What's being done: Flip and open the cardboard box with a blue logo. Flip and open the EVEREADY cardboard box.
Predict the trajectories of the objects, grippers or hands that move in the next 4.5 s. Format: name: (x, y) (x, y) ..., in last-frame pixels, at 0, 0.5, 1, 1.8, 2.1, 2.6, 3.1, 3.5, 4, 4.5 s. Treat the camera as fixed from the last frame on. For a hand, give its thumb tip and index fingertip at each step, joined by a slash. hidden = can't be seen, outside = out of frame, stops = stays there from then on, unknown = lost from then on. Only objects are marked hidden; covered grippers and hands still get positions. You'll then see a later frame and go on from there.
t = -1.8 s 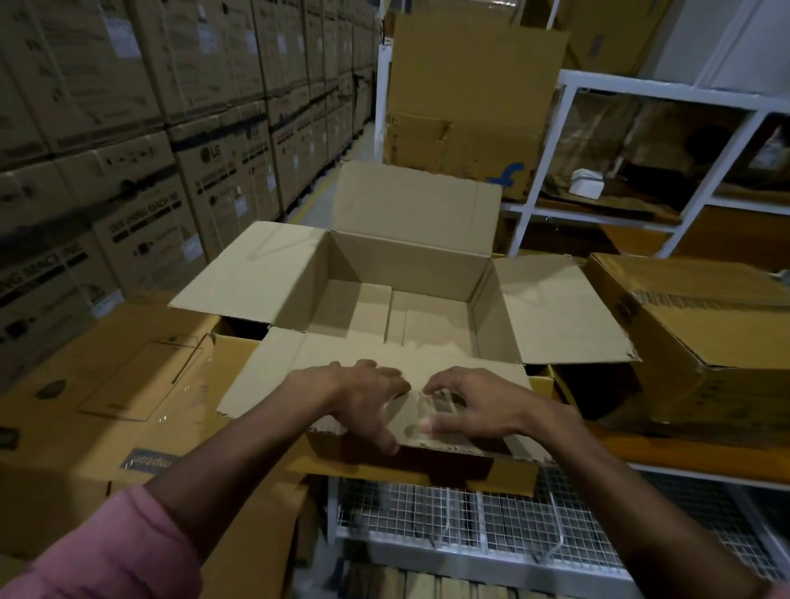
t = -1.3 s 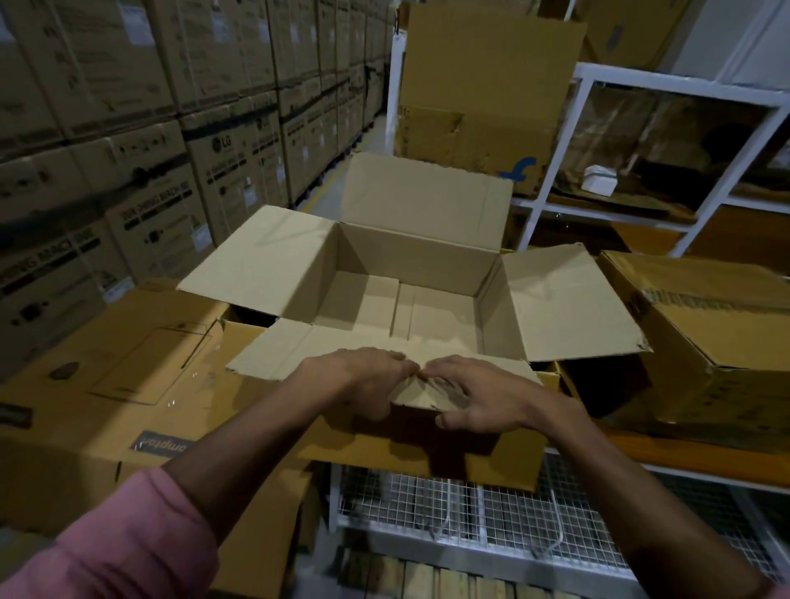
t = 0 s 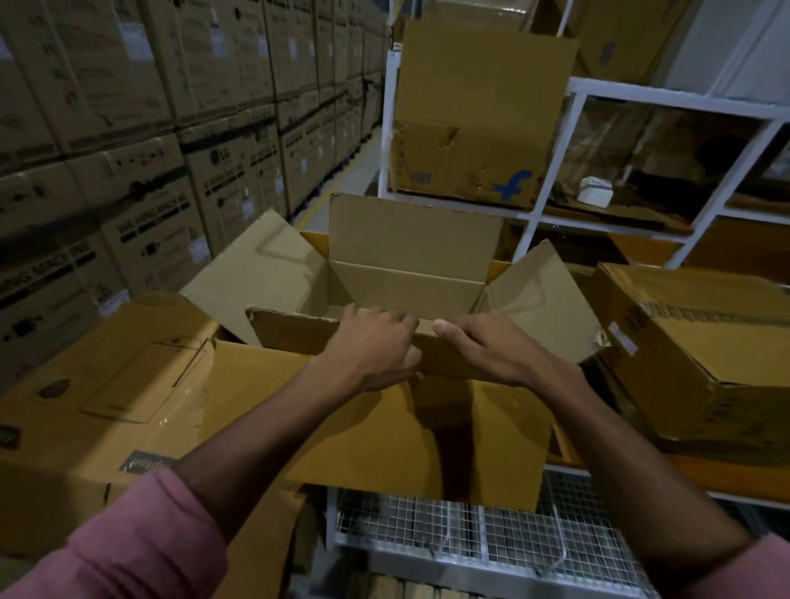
open tan cardboard box: (401, 303) (407, 304) (417, 325) (415, 336) (428, 324) (393, 306) stops
yellow-brown EVEREADY cardboard box: (704, 352) (704, 352) (704, 352) (704, 352) (704, 352) (704, 352) (704, 352) outside (780, 337) outside
left hand: (413, 343)/(405, 332) (427, 291)/(422, 284) (421, 246)/(418, 221) (437, 251)/(434, 222) (470, 247)/(472, 212) (585, 289)/(580, 241) (733, 312)/(697, 276) (712, 311)/(662, 288) (692, 302)/(645, 277) (759, 262)/(744, 200)
right hand: (436, 320)/(448, 353) (460, 278)/(470, 301) (458, 245)/(458, 220) (459, 240)/(459, 224) (474, 233)/(475, 205) (591, 263)/(608, 227) (734, 300)/(744, 273) (779, 320)/(775, 304) (774, 309)/(767, 294) outside

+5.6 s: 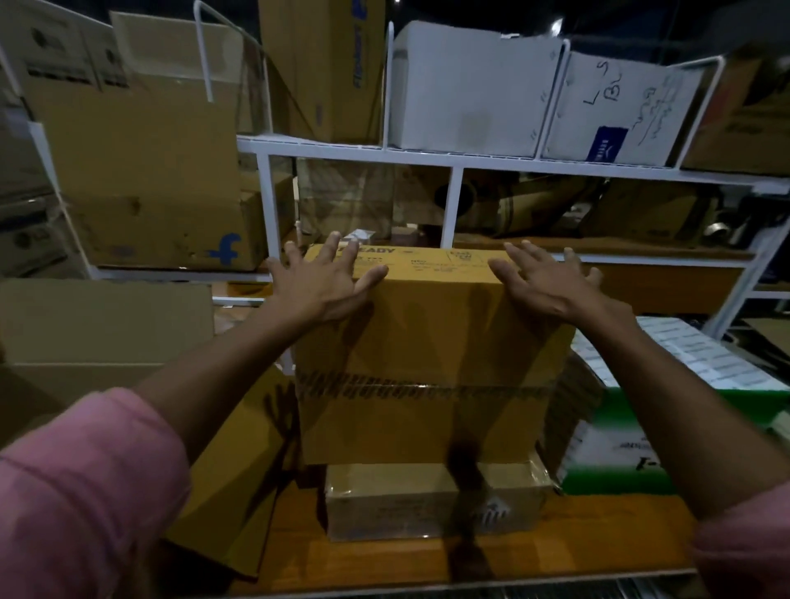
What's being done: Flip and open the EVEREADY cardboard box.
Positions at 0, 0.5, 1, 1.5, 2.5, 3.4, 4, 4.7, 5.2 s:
yellow-brown EVEREADY cardboard box: (430, 358) (432, 350) (439, 319) (417, 404) (418, 400) (432, 412) (426, 429) (436, 425) (452, 417)
left hand: (382, 267)/(353, 236) (385, 246)/(351, 240) (380, 251)/(338, 227) (361, 434)/(330, 394) (372, 402)/(345, 387) (421, 313)/(404, 324) (418, 474)/(416, 427) (445, 435)/(446, 413) (498, 430)/(477, 427)
right hand: (497, 263)/(509, 243) (489, 255)/(506, 247) (504, 261)/(531, 233) (489, 445)/(521, 404) (490, 407)/(504, 399) (450, 321)/(455, 331) (450, 459)/(427, 423) (481, 397)/(503, 358) (537, 397)/(560, 381)

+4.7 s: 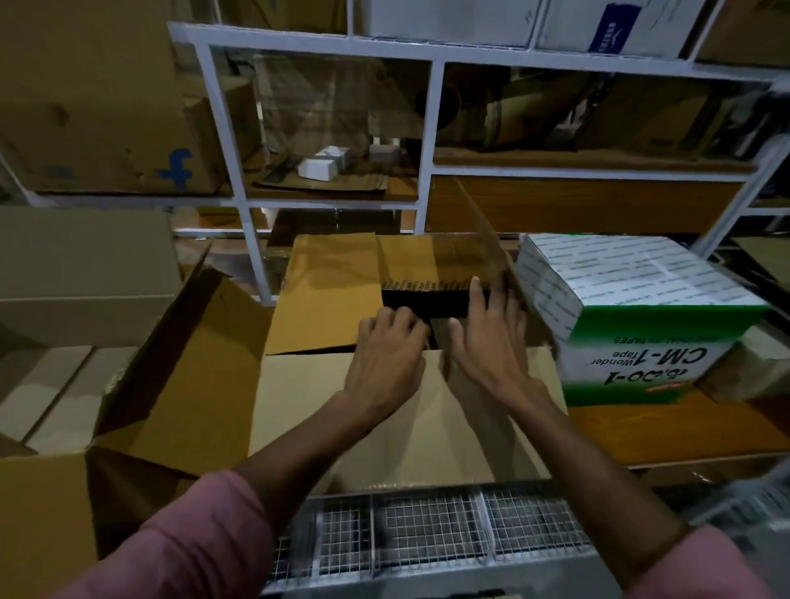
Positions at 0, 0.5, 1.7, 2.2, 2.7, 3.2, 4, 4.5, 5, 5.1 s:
yellow-brown EVEREADY cardboard box: (407, 346) (426, 339) (396, 338) (388, 338) (389, 314) (392, 319) (384, 328) (395, 342) (401, 343) (403, 339)
left hand: (415, 355)/(417, 334) (469, 349)/(450, 347) (335, 324)/(312, 310) (353, 330)/(340, 326) (371, 251)/(349, 217) (369, 256)/(347, 225) (355, 317)/(332, 287) (353, 394)/(310, 342) (352, 399)/(312, 356) (353, 397)/(313, 357)
right hand: (452, 317)/(477, 276) (511, 316)/(537, 300) (385, 334)/(386, 347) (385, 338)/(387, 328) (378, 243)/(386, 206) (379, 242)/(386, 216) (412, 309)/(424, 287) (476, 386)/(512, 339) (480, 394)/(494, 344) (485, 390)/(501, 353)

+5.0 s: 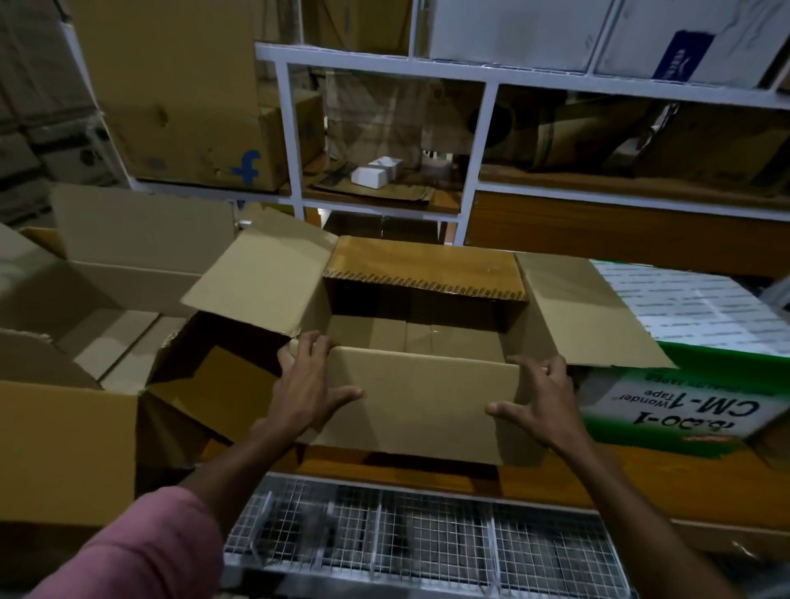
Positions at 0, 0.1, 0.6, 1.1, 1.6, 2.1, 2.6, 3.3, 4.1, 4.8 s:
yellow-brown EVEREADY cardboard box: (420, 346) (422, 343) (421, 265) (155, 179) outside outside outside outside (25, 317) (90, 326)
left hand: (365, 389)/(334, 344) (366, 388)/(335, 345) (334, 323)/(291, 266) (30, 239)/outside outside outside outside outside outside (56, 292)/(52, 291)
right hand: (489, 406)/(511, 360) (495, 403)/(517, 370) (518, 346)/(559, 303) (285, 242)/(330, 180) (13, 220)/(65, 164) (22, 258)/(70, 211) (30, 288)/(90, 247) (36, 302)/(72, 312) (77, 331)/(97, 338) (110, 305)/(119, 270)

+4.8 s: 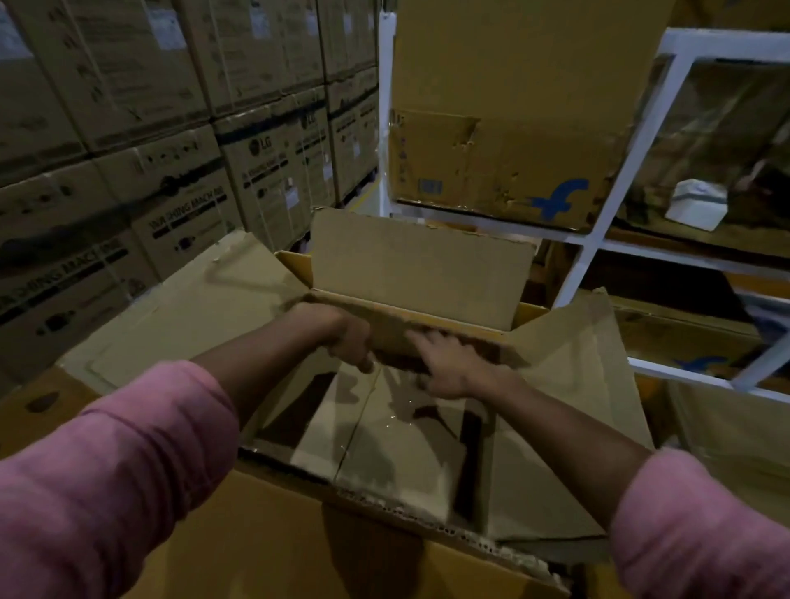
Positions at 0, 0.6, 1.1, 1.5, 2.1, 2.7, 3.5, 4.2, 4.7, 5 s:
yellow-brown EVEREADY cardboard box: (389, 401) (408, 380) (408, 385) (409, 389) (404, 421) (404, 421) (382, 395) (394, 366) (396, 368) (399, 373)
left hand: (370, 364)/(355, 355) (406, 297)/(409, 248) (409, 298)/(413, 266) (420, 277)/(413, 251) (478, 390)/(450, 328) (428, 376)/(413, 335) (366, 357)/(351, 354) (390, 298)/(396, 247) stops
right hand: (413, 378)/(410, 327) (450, 287)/(457, 245) (453, 291)/(450, 263) (449, 284)/(450, 243) (515, 375)/(531, 325) (465, 366)/(468, 333) (400, 364)/(409, 309) (435, 279)/(444, 245) (438, 284)/(444, 252) (437, 292)/(444, 255)

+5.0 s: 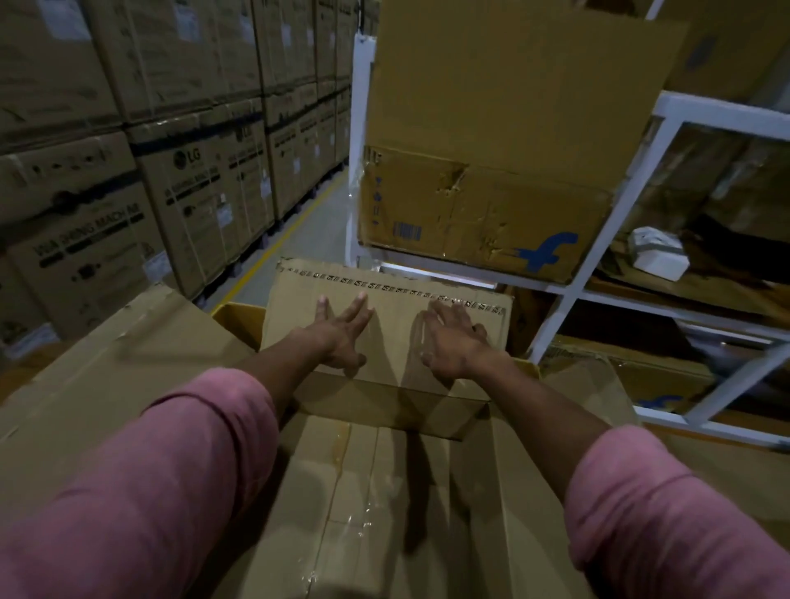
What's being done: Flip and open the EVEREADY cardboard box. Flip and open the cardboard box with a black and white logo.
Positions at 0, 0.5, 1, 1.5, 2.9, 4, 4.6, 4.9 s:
yellow-brown EVEREADY cardboard box: (377, 451) (378, 448) (371, 458) (383, 421) stops
taped cardboard box with black and white logo: (734, 475) (734, 475) (734, 475) (734, 475) (726, 539) (698, 511) (756, 529) outside
left hand: (363, 363)/(367, 304) (362, 364)/(369, 304) (355, 374)/(364, 327) (470, 375)/(464, 308) outside/(766, 501) (742, 479)/(697, 424) outside outside
right hand: (421, 355)/(424, 310) (422, 364)/(422, 328) (431, 357)/(437, 336) (475, 337)/(481, 292) outside outside outside outside

